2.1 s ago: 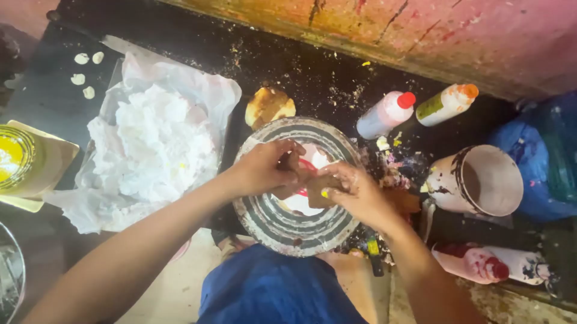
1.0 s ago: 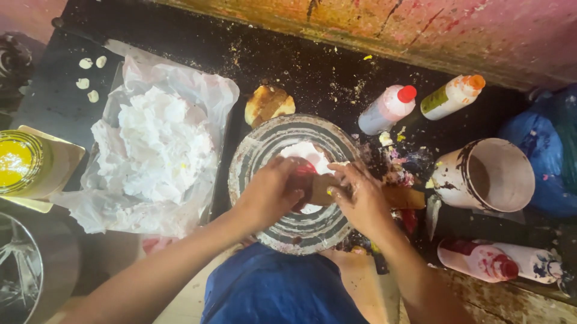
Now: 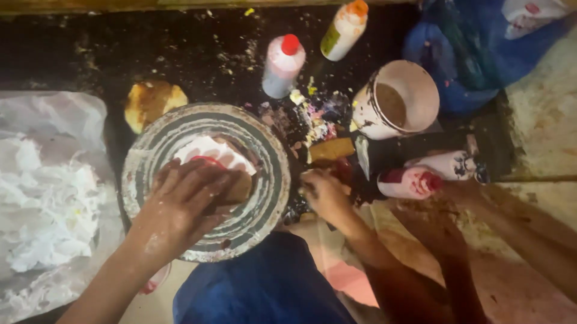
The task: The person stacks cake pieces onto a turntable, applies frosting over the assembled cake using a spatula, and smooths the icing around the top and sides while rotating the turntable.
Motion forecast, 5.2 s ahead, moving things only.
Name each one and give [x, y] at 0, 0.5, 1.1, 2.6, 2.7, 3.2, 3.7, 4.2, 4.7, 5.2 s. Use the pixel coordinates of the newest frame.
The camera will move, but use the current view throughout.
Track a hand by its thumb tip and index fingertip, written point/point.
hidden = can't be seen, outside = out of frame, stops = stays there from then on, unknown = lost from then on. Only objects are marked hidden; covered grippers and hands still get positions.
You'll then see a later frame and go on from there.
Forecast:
golden-brown sponge cake piece: [331, 149] [325, 158] [380, 93] [390, 91] [383, 83] [378, 76] [402, 80] [424, 80] [427, 79] [433, 65]
left hand: [224, 217]/[228, 175] [241, 215]/[244, 190] [230, 210]/[237, 191] [411, 63]/[399, 52] [403, 52]/[390, 37] [378, 72]/[368, 66] [402, 66]/[396, 58] [426, 96]/[438, 67] [418, 112]/[428, 57] [432, 58]/[428, 35]
right hand: [304, 189]/[303, 178] [328, 167]/[324, 144] [381, 96]/[381, 95] [393, 90]/[391, 76] [380, 89]/[382, 75] [386, 79]/[384, 64] [398, 89]/[391, 77] [422, 73]/[405, 68] [461, 55]/[417, 54] [445, 59]/[428, 48]

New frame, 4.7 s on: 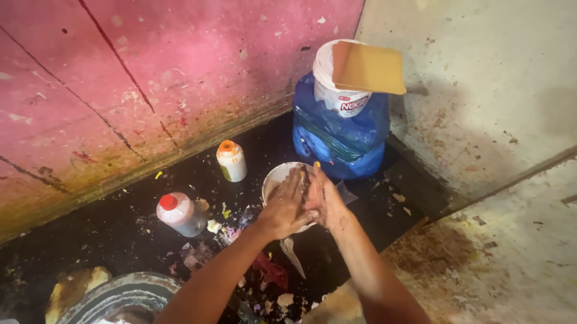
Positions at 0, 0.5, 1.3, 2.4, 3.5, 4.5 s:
golden-brown sponge cake piece: [305, 189] [299, 181] [126, 312] outside outside outside
left hand: [316, 214]/[301, 171] [291, 180]/[286, 161] outside outside outside outside
right hand: [318, 163]/[297, 168] [310, 169]/[298, 164] [134, 302]/[118, 295] [153, 321]/[124, 317] outside outside

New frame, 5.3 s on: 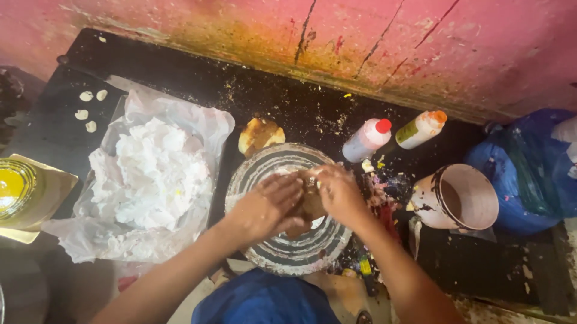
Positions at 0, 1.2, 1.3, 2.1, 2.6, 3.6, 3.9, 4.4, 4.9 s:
icing spatula with black and yellow handle: [362, 256] [362, 256] [362, 256] [305, 235] [207, 211] [236, 232] [323, 245] [326, 266] [342, 260]
golden-brown sponge cake piece: [310, 184] [240, 211] [240, 211] [240, 211] [240, 211] [240, 211] hidden hidden hidden
left hand: [306, 223]/[302, 190] [316, 256]/[327, 206] [320, 247]/[329, 205] [249, 298]/[244, 278] [137, 279]/[137, 270] [148, 271]/[152, 262] [158, 238]/[162, 226] [256, 263]/[260, 261] [254, 262]/[256, 268]
right hand: [325, 187]/[307, 175] [400, 248]/[398, 237] [380, 274]/[384, 259] [306, 273]/[310, 245] [214, 229]/[214, 209] [237, 243]/[236, 210] [345, 292]/[348, 271] [348, 310]/[343, 293] [350, 311]/[350, 287]

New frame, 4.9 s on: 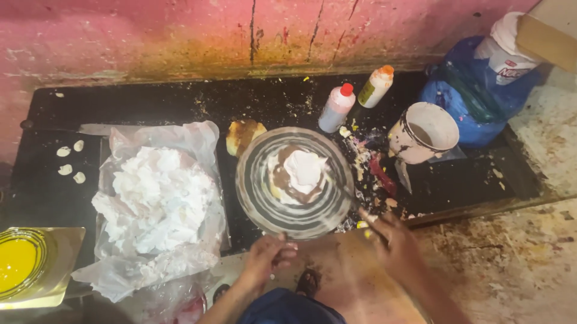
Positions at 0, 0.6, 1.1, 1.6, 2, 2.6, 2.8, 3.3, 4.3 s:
round metal cake turntable: [295, 183] [305, 181] [265, 181] [265, 181] [303, 188] stops
icing spatula with black and yellow handle: [352, 198] [352, 198] [213, 214] [298, 199] [364, 200] [353, 209] [363, 195] [339, 216] [356, 212]
small white-frosted cake: [298, 174] [309, 174] [279, 168] [279, 168] [306, 179] [301, 178] [303, 175] [306, 175] [303, 178]
left hand: [279, 235]/[281, 241] [279, 228]/[289, 233] [189, 293]/[198, 282] [218, 264]/[225, 252] [272, 224]/[278, 228] [268, 230]/[276, 235] [281, 235]/[287, 239] [284, 236]/[291, 242] [261, 222]/[268, 227]
right hand: [374, 236]/[366, 219] [369, 234]/[365, 214] [246, 222]/[231, 215] [320, 219]/[305, 199] [374, 227]/[367, 215] [367, 233]/[359, 215] [376, 225]/[368, 216] [365, 246]/[352, 218] [369, 243]/[363, 231]

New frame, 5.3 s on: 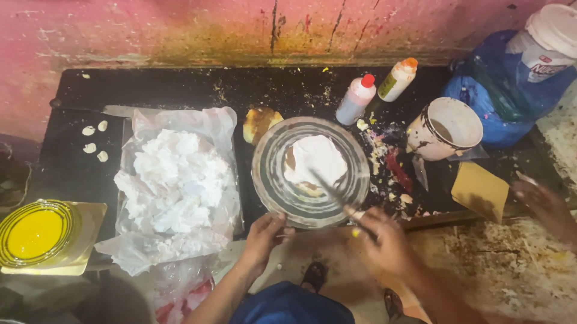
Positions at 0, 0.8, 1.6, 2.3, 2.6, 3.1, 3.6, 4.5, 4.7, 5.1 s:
round metal cake turntable: [310, 173] [303, 169] [317, 173] [303, 169] [303, 169] [303, 169] [305, 161] [297, 162] [304, 166] [302, 169]
icing spatula with black and yellow handle: [344, 205] [357, 196] [374, 207] [368, 182] [369, 182] [369, 182] hidden hidden hidden hidden
red gel piping bag: [398, 170] [398, 170] [398, 170] [398, 170] [388, 161] [404, 160] [361, 121] [331, 124] [345, 119] [368, 134]
small white-frosted cake: [315, 164] [305, 161] [319, 165] [306, 160] [306, 160] [306, 160] [309, 151] [302, 154] [309, 159] [307, 166]
left hand: [282, 216]/[287, 220] [267, 220]/[271, 220] [272, 217]/[275, 216] [259, 224]/[264, 225] [246, 230]/[250, 229] [250, 227]/[252, 228] [263, 203]/[276, 206] [275, 216]/[281, 219] [288, 227]/[290, 223] [238, 170]/[239, 163]
right hand: [365, 232]/[361, 214] [368, 210]/[360, 186] [394, 228]/[384, 214] [390, 193]/[389, 176] [390, 170]/[395, 161] [423, 146]/[410, 147] [384, 84]/[372, 101] [340, 90]/[330, 102] [355, 91]/[340, 105] [383, 115]/[369, 119]

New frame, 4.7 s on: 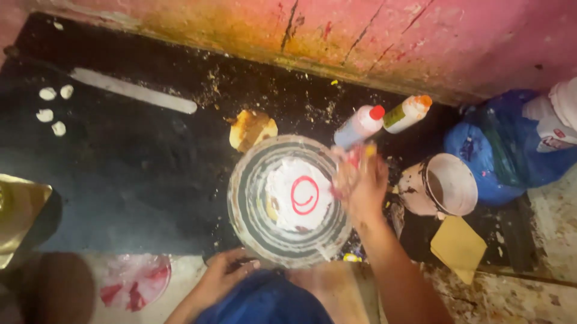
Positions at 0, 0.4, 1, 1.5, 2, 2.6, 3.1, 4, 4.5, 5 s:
round metal cake turntable: [290, 201] [286, 204] [274, 207] [281, 202] [286, 197] [290, 202] stops
icing spatula with black and yellow handle: hidden hidden [354, 216] [308, 234] [315, 231] [305, 237] [335, 218] [283, 242] [242, 203] [295, 224]
red gel piping bag: [349, 171] [369, 187] [390, 217] [390, 217] [390, 217] [390, 217] [390, 217] [390, 217] [390, 217] hidden
small white-frosted cake: [298, 194] [293, 202] [279, 204] [285, 196] [291, 191] [295, 196] [302, 200] stops
left hand: [256, 267]/[260, 259] [215, 192]/[219, 182] [203, 219]/[206, 218] [212, 233]/[222, 232] [237, 240]/[244, 241] [225, 231]/[233, 229] [223, 241]/[215, 228] [223, 293]/[228, 286] [217, 267]/[209, 241] [238, 288]/[246, 271]
right hand: [369, 146]/[348, 155] [390, 173]/[374, 172] [361, 238]/[365, 224] [331, 270]/[324, 252] [341, 266]/[332, 239] [332, 272]/[321, 256] [344, 244]/[350, 220] [450, 172]/[440, 172] [318, 207]/[319, 197] [387, 191]/[370, 190]

